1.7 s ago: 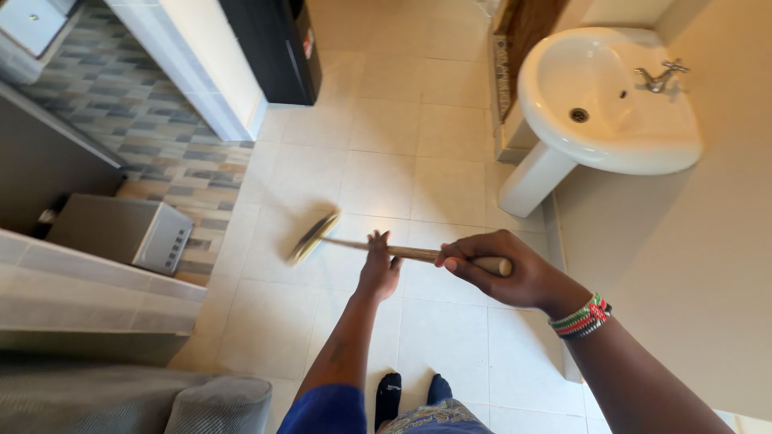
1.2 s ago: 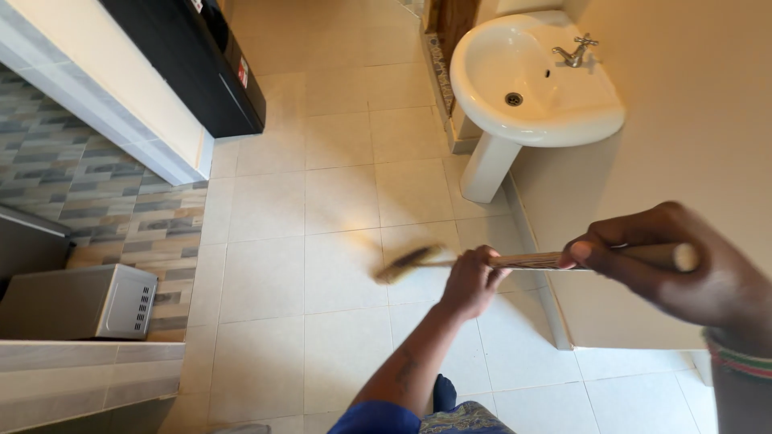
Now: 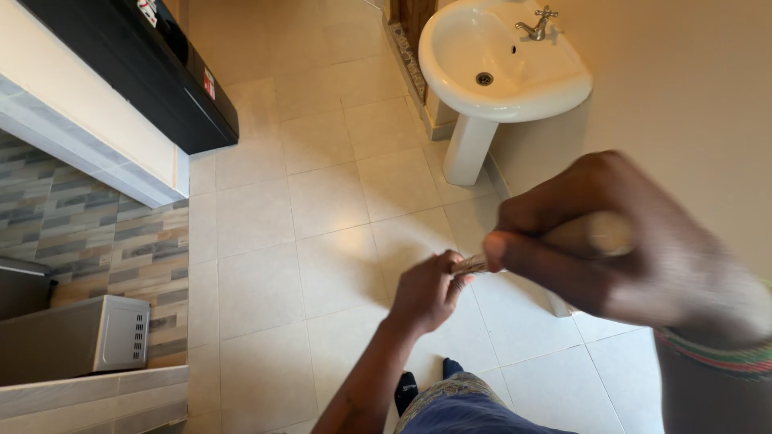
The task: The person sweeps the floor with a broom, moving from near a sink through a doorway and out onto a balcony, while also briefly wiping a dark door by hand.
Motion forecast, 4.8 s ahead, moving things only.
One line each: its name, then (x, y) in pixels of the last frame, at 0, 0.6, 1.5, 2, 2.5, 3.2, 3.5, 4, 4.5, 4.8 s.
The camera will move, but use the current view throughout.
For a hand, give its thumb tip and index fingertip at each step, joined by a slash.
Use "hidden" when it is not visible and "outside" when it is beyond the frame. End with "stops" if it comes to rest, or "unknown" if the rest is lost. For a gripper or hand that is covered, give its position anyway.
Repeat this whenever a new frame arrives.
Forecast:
wooden-handled broom: (470, 264) (302, 329) outside outside (704, 399) (619, 278) (646, 268) (726, 279) (684, 219) (620, 232)
left hand: (470, 275)/(460, 269) (313, 324)/(308, 317) outside outside (615, 363)/(602, 336) (596, 286)/(574, 253) (615, 276)/(603, 245) (686, 288)/(677, 279) (629, 227)/(631, 216) (585, 245)/(587, 227)
right hand: (484, 251)/(508, 266) (317, 355)/(327, 361) outside outside outside (769, 318)/(736, 312) outside/(767, 309) outside outside (720, 256)/(702, 256)

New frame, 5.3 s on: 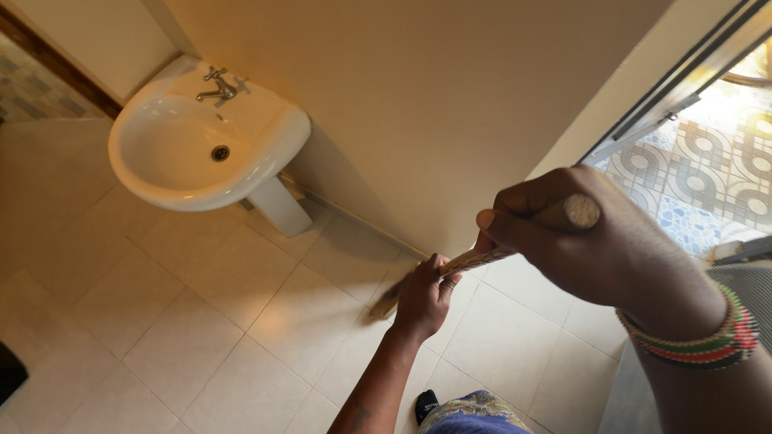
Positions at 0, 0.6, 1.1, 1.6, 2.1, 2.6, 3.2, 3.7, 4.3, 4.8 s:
wooden-handled broom: (456, 265) (488, 278) (558, 264) (626, 291) outside outside outside outside outside outside
left hand: (458, 270)/(449, 266) (471, 283)/(462, 275) (521, 278)/(503, 273) (580, 315)/(574, 299) (695, 314)/(673, 297) (771, 320)/(754, 301) outside outside outside outside
right hand: (480, 221)/(489, 240) (565, 275)/(552, 274) (708, 216)/(691, 252) (745, 221)/(743, 250) outside outside outside outside outside outside

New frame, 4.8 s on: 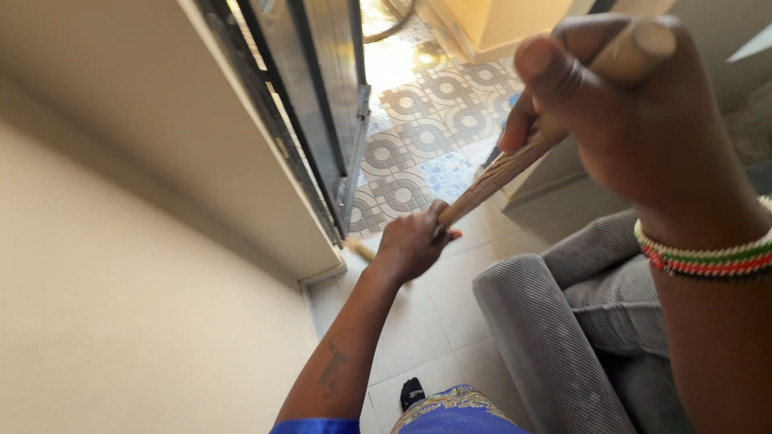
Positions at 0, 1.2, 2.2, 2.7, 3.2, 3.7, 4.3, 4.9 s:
wooden-handled broom: (461, 207) (432, 179) (494, 85) (530, 68) (567, 54) (625, 80) (601, 60) outside
left hand: (459, 233)/(440, 211) (426, 219)/(413, 197) (484, 131)/(474, 118) (522, 143)/(512, 135) (551, 113)/(551, 105) (608, 140)/(619, 132) (576, 132)/(584, 130) (553, 58)/(562, 45)
right hand: (528, 66)/(527, 103) (481, 69)/(486, 80) (544, 3)/outside outside outside (647, 9)/outside outside outside

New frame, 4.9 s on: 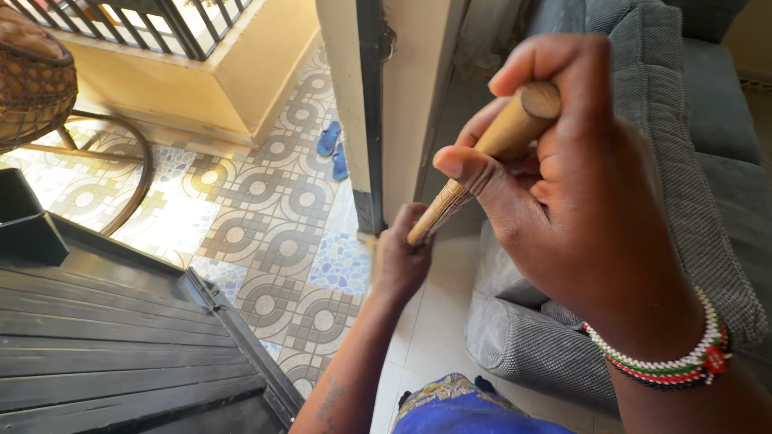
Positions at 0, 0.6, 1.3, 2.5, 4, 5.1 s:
wooden-handled broom: (432, 218) (402, 211) (410, 152) (121, 170) (31, 255) (14, 282)
black metal door: (115, 344) (115, 344) (115, 344) (115, 344) outside outside
left hand: (430, 233)/(426, 216) (396, 235)/(401, 213) (398, 180)/(402, 168) (124, 244)/(96, 235) outside outside
right hand: (445, 159)/(505, 101) (422, 123)/(470, 76) (442, 86)/(464, 64) (98, 98)/(102, 65) outside outside

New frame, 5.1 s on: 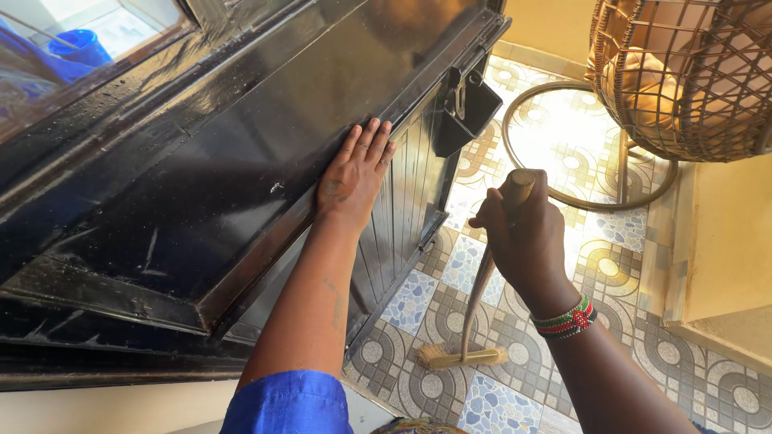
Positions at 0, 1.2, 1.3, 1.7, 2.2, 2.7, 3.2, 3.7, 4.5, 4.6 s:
wooden-handled broom: (480, 282) (569, 339) (574, 348) (574, 363) (523, 334) (508, 357) (497, 413) outside outside outside
black metal door: (277, 181) (279, 199) (298, 199) stops
left hand: (368, 181)/(393, 140) (401, 180)/(404, 136) (446, 233)/(457, 173) (552, 364)/(539, 347) (509, 331)/(511, 320) (486, 356)/(482, 341) (466, 406)/(461, 389) outside outside outside
right hand: (487, 194)/(507, 183) (656, 289)/(682, 292) (650, 306)/(678, 306) (742, 410)/outside (589, 372)/(572, 401) (621, 375)/(614, 420) (592, 430)/outside outside outside outside

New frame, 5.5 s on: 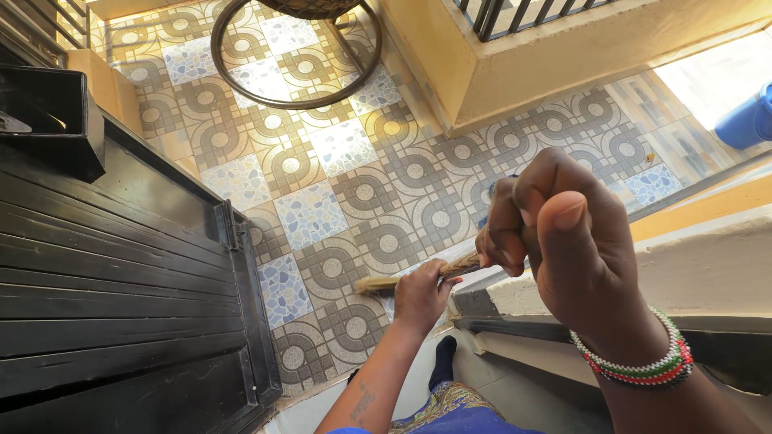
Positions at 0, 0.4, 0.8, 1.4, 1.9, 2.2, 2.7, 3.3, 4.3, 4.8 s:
wooden-handled broom: (456, 268) (484, 273) (451, 236) (383, 268) (405, 219) (350, 240) (322, 182) (351, 71) (435, 82) (492, 57)
left hand: (463, 278)/(447, 267) (480, 292)/(457, 284) (443, 249)/(432, 239) (386, 284)/(377, 276) (401, 236)/(388, 226) (362, 255)/(332, 248) (344, 200)/(313, 193) (368, 122)/(363, 109) (441, 144)/(436, 135) (492, 131)/(476, 125)
right hand: (573, 207)/(536, 226) (671, 132)/(597, 169) (628, 196)/(592, 188) (413, 219)/(428, 207) (511, 107)/(513, 101) (380, 108)/(390, 112) (344, 54)/(358, 49) outside outside outside

